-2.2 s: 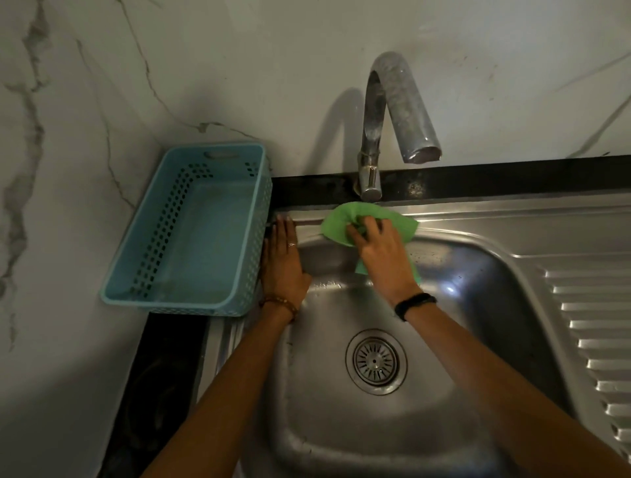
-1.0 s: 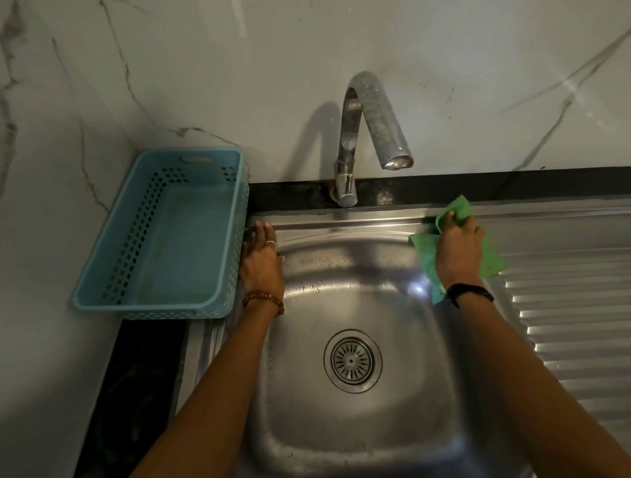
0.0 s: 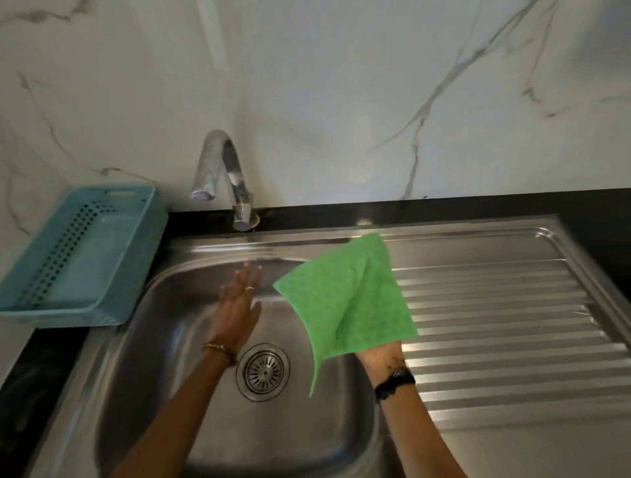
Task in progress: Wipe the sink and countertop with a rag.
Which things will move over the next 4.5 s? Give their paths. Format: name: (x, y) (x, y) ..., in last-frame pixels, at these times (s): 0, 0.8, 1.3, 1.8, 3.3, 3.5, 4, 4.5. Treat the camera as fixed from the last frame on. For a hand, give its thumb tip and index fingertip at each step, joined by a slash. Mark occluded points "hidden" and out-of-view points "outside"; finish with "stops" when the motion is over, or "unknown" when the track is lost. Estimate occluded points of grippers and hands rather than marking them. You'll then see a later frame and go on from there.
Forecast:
green cleaning rag: (350, 299) (405, 263) (363, 261) (473, 268) (435, 271) (499, 256) (565, 291) (567, 285)
left hand: (259, 301)/(254, 264) (315, 259)/(317, 224) (314, 257)/(307, 225) (313, 264)/(313, 227) (420, 318)/(382, 257) (481, 320)/(424, 256) (533, 333)/(501, 268) (530, 334)/(499, 268)
right hand: (365, 286)/(362, 290) (376, 257)/(397, 228) (336, 269)/(319, 241) (446, 259)/(446, 238) (415, 276)/(404, 248) (491, 256)/(483, 228) (544, 283)/(551, 261) (549, 280)/(553, 253)

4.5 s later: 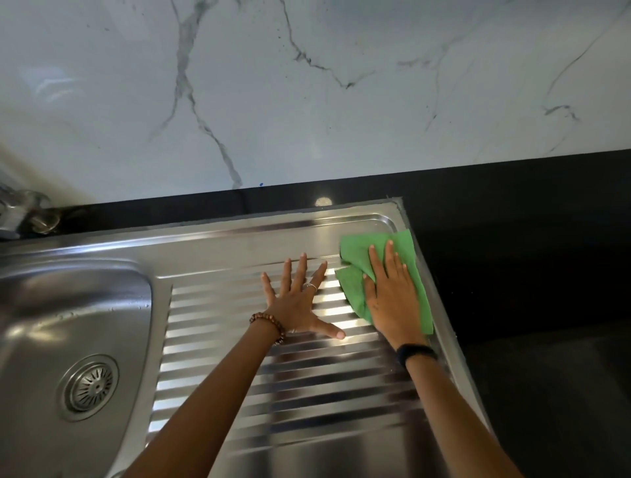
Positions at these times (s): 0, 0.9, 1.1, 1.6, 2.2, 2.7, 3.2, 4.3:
green cleaning rag: (385, 279) (385, 291) (380, 270) (271, 293) (198, 309) (378, 293) (384, 302) (309, 328)
left hand: (340, 336)/(325, 262) (340, 333)/(323, 262) (343, 330)/(317, 263) (214, 353)/(151, 315) (220, 355)/(160, 317) (314, 374)/(276, 308) (228, 392)/(178, 335) (306, 400)/(267, 342)
right hand: (367, 275)/(375, 244) (366, 286)/(372, 254) (361, 263)/(365, 235) (247, 290)/(250, 263) (177, 325)/(161, 307) (372, 296)/(364, 271) (364, 295)/(374, 268) (292, 342)/(279, 309)

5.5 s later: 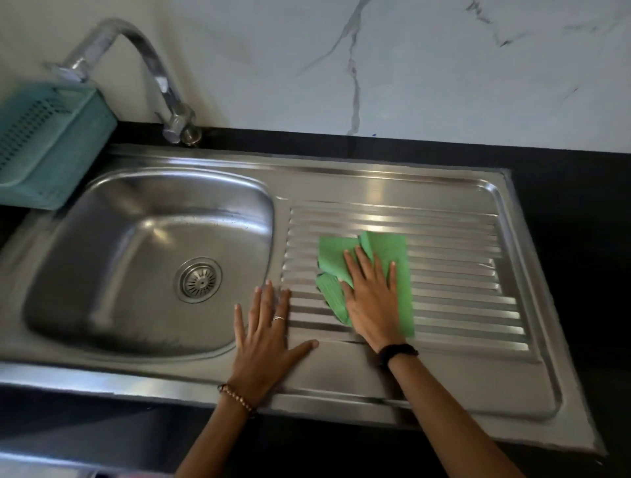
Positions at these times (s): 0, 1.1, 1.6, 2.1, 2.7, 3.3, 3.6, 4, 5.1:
green cleaning rag: (367, 280) (497, 309) (321, 286) (349, 301) (509, 349) (360, 314) (289, 311) (427, 347) (497, 401)
left hand: (319, 340)/(282, 284) (368, 370)/(340, 315) (321, 354)/(268, 311) (359, 377)/(323, 322) (449, 392)/(450, 343) (303, 403)/(241, 331) (294, 405)/(227, 339) (402, 417)/(362, 340) (380, 436)/(339, 348)
right hand: (342, 281)/(347, 252) (483, 308)/(485, 277) (296, 297)/(296, 266) (330, 319)/(318, 286) (487, 352)/(501, 316) (335, 328)/(329, 294) (265, 335)/(257, 301) (407, 359)/(399, 319) (470, 418)/(463, 374)

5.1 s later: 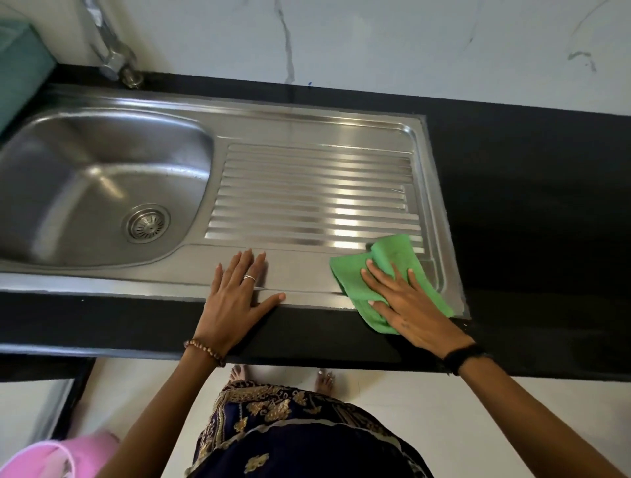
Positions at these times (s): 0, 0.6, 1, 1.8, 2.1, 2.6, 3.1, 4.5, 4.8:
green cleaning rag: (389, 283) (252, 274) (290, 281) (190, 253) (163, 262) (147, 271) (96, 270) outside outside
left hand: (282, 298)/(261, 248) (181, 278)/(153, 257) (178, 276)/(152, 257) (81, 279)/(90, 256) (71, 273)/(84, 249) (12, 274)/(27, 251) outside/(9, 248) outside outside
right hand: (369, 300)/(364, 265) (240, 293)/(223, 270) (272, 297)/(253, 277) (167, 277)/(146, 250) (140, 286)/(120, 264) (141, 300)/(96, 271) (96, 291)/(43, 271) outside outside

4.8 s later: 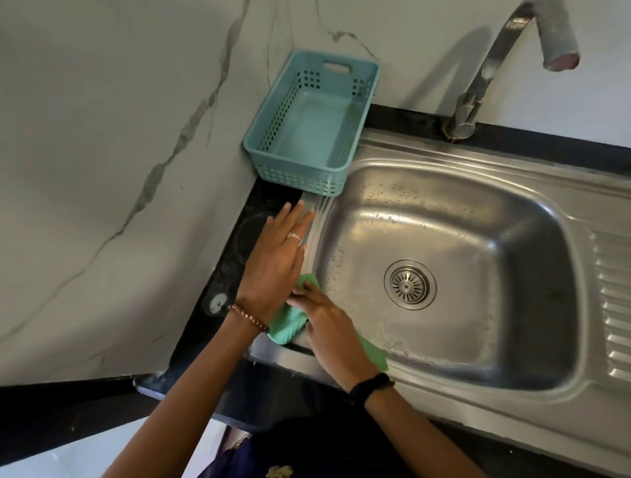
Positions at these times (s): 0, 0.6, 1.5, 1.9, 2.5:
green cleaning rag: (311, 318) (323, 222) (522, 190) (447, 170) (564, 241)
left hand: (297, 239)/(307, 204) (313, 164)/(317, 164) (389, 207)/(409, 178) (372, 196)/(377, 155) (425, 253)/(429, 206)
right hand: (308, 315)/(284, 290) (341, 229)/(318, 209) (540, 210)/(542, 184) (441, 190)/(445, 156) (571, 257)/(584, 234)

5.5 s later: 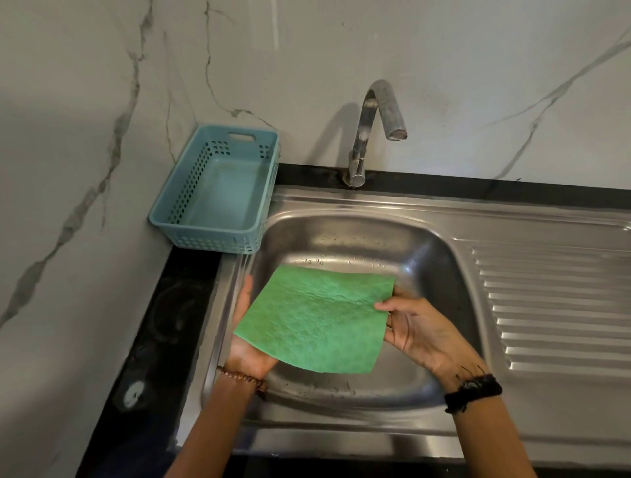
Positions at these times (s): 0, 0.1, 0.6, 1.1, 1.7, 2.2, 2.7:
green cleaning rag: (317, 317) (327, 315) (343, 279) (331, 286) (231, 178) (231, 202) (225, 199)
left hand: (256, 272)/(295, 283) (279, 274)/(306, 284) (281, 252)/(285, 255) (280, 262)/(293, 262) (204, 203)/(202, 192) (226, 229)/(207, 221) (294, 225)/(279, 243)
right hand: (373, 310)/(354, 283) (372, 311)/(359, 280) (400, 266)/(390, 252) (382, 279)/(372, 273) (272, 141)/(265, 111) (249, 172)/(247, 176) (312, 219)/(307, 218)

